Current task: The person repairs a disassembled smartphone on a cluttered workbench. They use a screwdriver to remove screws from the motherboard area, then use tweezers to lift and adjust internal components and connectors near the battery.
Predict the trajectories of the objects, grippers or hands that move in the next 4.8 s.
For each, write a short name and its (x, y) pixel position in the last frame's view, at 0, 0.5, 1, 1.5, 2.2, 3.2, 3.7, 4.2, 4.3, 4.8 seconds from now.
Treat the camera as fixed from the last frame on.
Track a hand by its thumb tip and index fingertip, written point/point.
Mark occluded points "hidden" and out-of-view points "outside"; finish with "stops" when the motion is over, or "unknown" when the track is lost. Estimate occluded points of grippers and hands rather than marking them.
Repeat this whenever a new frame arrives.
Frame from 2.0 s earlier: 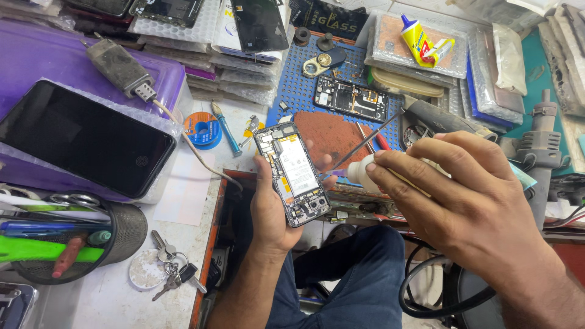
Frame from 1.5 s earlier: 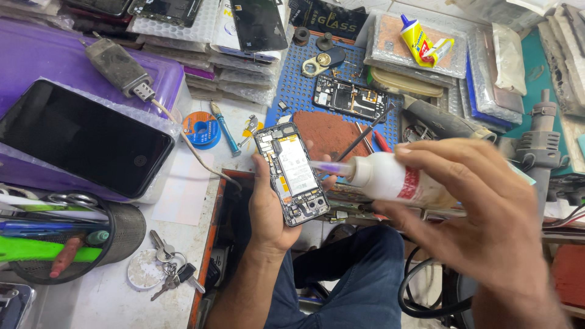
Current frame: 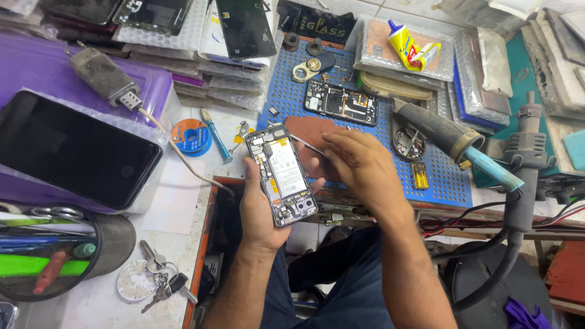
opened smartphone with white battery: (282, 175) (285, 173) (289, 172) (292, 172) stops
long metal pry tool: (327, 156) (356, 130) (372, 192) (372, 200) (377, 194) (375, 183) (378, 187) (378, 192) stops
left hand: (244, 161)/(285, 140) (249, 159)/(289, 138) (254, 161)/(296, 138) (260, 162)/(298, 139) (267, 162)/(302, 141) (272, 161)/(304, 143) (274, 160)/(305, 143) (275, 160)/(305, 144) stops
right hand: (329, 153)/(328, 136) (353, 142)/(351, 124) (350, 196)/(359, 183) (340, 201)/(352, 189) (348, 196)/(356, 187) (359, 188)/(360, 180) (357, 189)/(361, 181) (352, 194)/(362, 184) stops

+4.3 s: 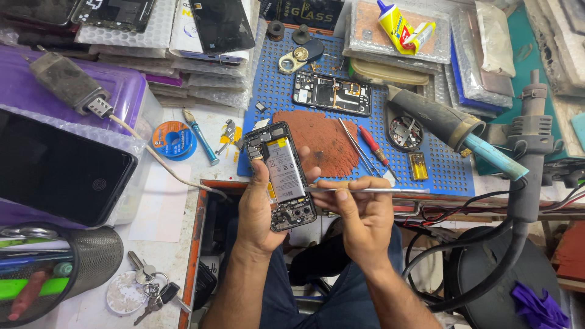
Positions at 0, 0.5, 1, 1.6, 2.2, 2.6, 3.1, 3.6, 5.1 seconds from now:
opened smartphone with white battery: (280, 175) (279, 174) (279, 174) (280, 174) (281, 175) (281, 174) (281, 174) (280, 174) (291, 179)
long metal pry tool: (367, 190) (364, 189) (365, 198) (365, 195) (362, 193) (360, 191) (361, 192) (365, 202) (379, 216)
left hand: (254, 163)/(287, 143) (257, 163)/(286, 146) (265, 163)/(299, 160) (267, 164)/(303, 164) (268, 164)/(304, 166) (268, 164)/(304, 166) (268, 164)/(304, 166) (266, 166)/(301, 161) (279, 178)/(314, 164)
right hand: (344, 192)/(353, 180) (344, 191)/(352, 183) (345, 197)/(353, 190) (349, 195)/(352, 187) (350, 193)/(350, 185) (350, 191)/(349, 184) (350, 191)/(349, 184) (346, 202)/(356, 195) (349, 206)/(366, 200)

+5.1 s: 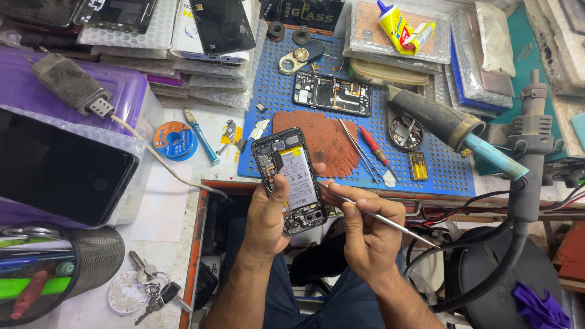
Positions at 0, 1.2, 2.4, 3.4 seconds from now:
long metal pry tool: (377, 216) (373, 219) (382, 209) (380, 181)
left hand: (278, 179)/(312, 166) (287, 185)/(317, 170) (298, 191)/(319, 172) (289, 185)/(321, 176)
right hand: (347, 207)/(363, 200) (342, 208)/(360, 199) (346, 198)/(362, 190) (361, 183)/(367, 176)

